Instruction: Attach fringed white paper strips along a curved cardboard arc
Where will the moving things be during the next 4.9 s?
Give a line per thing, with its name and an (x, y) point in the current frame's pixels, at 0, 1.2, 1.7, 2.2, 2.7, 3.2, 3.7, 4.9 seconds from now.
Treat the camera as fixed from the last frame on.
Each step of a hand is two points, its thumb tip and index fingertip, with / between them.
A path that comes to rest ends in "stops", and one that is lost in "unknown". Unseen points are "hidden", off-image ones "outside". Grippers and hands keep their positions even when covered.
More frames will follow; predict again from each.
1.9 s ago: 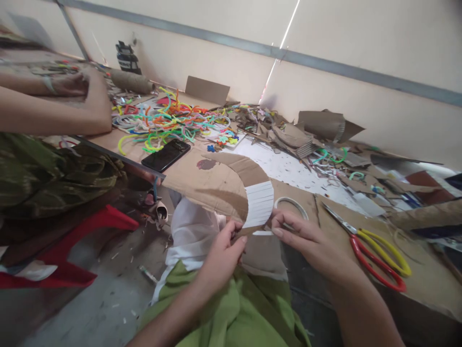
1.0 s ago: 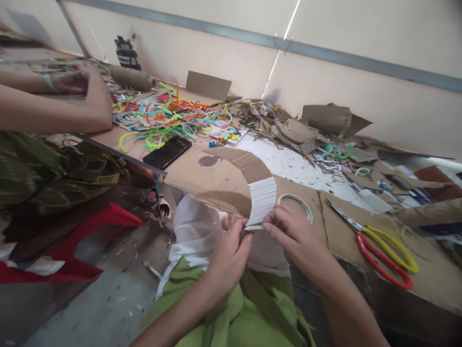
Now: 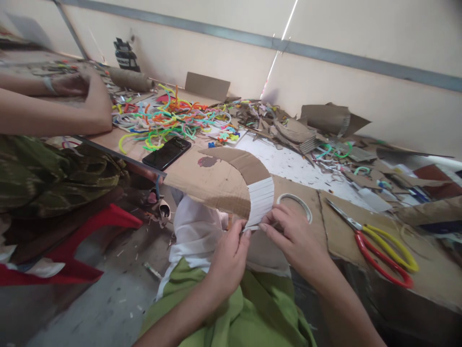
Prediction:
right hand: (263, 222)/(266, 231) (265, 223)/(261, 225) (265, 223)/(260, 219) (267, 222)/(269, 216) (267, 220)/(272, 219) (267, 220)/(272, 219) (262, 227)/(263, 234) (262, 222)/(263, 229)

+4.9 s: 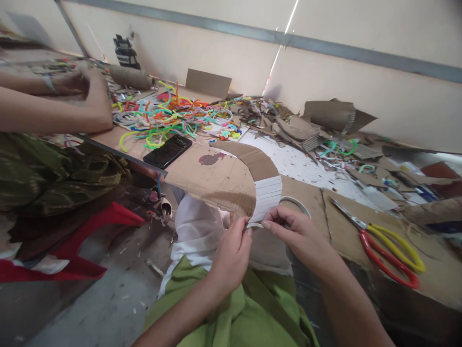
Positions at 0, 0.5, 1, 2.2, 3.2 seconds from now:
right hand: (264, 221)/(265, 228) (265, 222)/(267, 229) (264, 222)/(266, 228) (268, 220)/(267, 213) (267, 216)/(274, 215)

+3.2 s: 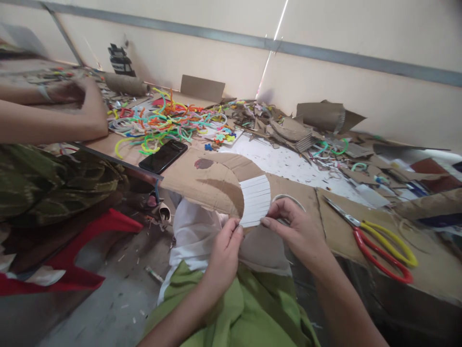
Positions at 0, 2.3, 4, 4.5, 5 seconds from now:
curved cardboard arc with white strips: (251, 176) (229, 196) (221, 201) (199, 184) (252, 165)
red and yellow handled scissors: (368, 235) (308, 277) (278, 271) (282, 287) (298, 293)
left hand: (244, 225)/(248, 233) (263, 231)/(259, 224) (262, 233)/(257, 224) (242, 209)/(238, 204) (279, 209)/(279, 203)
right hand: (262, 218)/(269, 217) (319, 309)/(294, 265) (281, 281)/(263, 255) (287, 295)/(265, 274) (305, 325)/(277, 276)

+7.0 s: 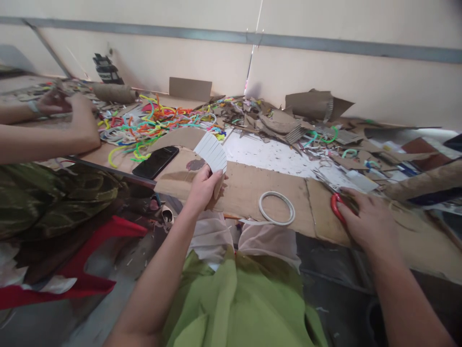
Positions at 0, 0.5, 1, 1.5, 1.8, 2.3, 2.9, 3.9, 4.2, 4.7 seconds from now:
curved cardboard arc with white strips: (200, 141) (200, 142) (198, 141) (188, 147) (208, 167) (229, 181) (220, 185) (244, 178) stops
red and yellow handled scissors: (338, 200) (338, 198) (340, 198) (340, 198) (345, 200) (358, 207) stops
left hand: (224, 171)/(223, 172) (224, 172)/(222, 171) (224, 171)/(221, 171) (217, 180)/(214, 180) (225, 218)/(229, 209) (236, 225)/(230, 199) (236, 231)/(222, 211) (239, 230)/(241, 225) stops
right hand: (337, 198)/(342, 190) (339, 198)/(342, 190) (339, 198)/(342, 189) (341, 199)/(344, 190) (347, 200)/(351, 194) (313, 221)/(304, 213) (261, 226)/(257, 228) (250, 224)/(255, 232) (248, 222)/(252, 231) (246, 222)/(250, 229)

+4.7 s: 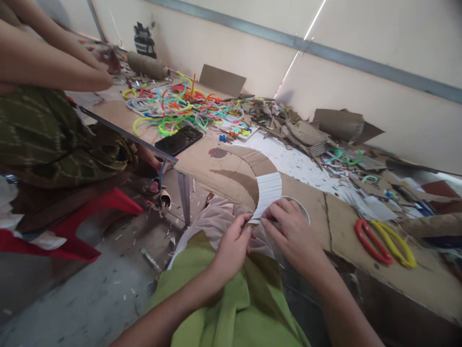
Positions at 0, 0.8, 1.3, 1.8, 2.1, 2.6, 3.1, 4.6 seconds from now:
curved cardboard arc with white strips: (267, 173) (267, 173) (269, 173) (270, 168) (273, 167) (278, 168) (280, 168) (252, 167)
left hand: (255, 225)/(258, 219) (252, 221)/(258, 221) (251, 219)/(257, 222) (247, 215)/(253, 217) (247, 215)/(252, 216) (249, 215)/(254, 217) (251, 217)/(255, 217) (257, 219)/(250, 219)
right hand: (263, 217)/(267, 226) (263, 216)/(266, 225) (263, 216)/(266, 224) (274, 225)/(274, 213) (275, 220)/(273, 220) (279, 215)/(278, 221) (279, 212)/(281, 221) (319, 212)/(311, 201)

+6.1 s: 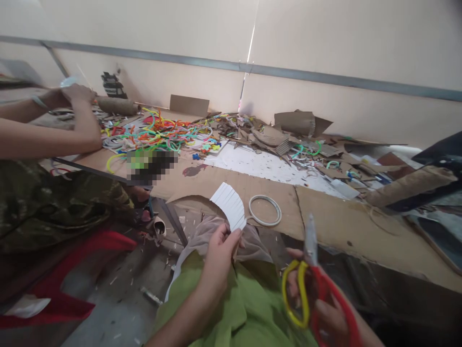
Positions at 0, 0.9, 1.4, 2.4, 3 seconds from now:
curved cardboard arc with white strips: (215, 192) (214, 196) (212, 199) stops
left hand: (242, 228)/(239, 235) (246, 231)/(245, 233) stops

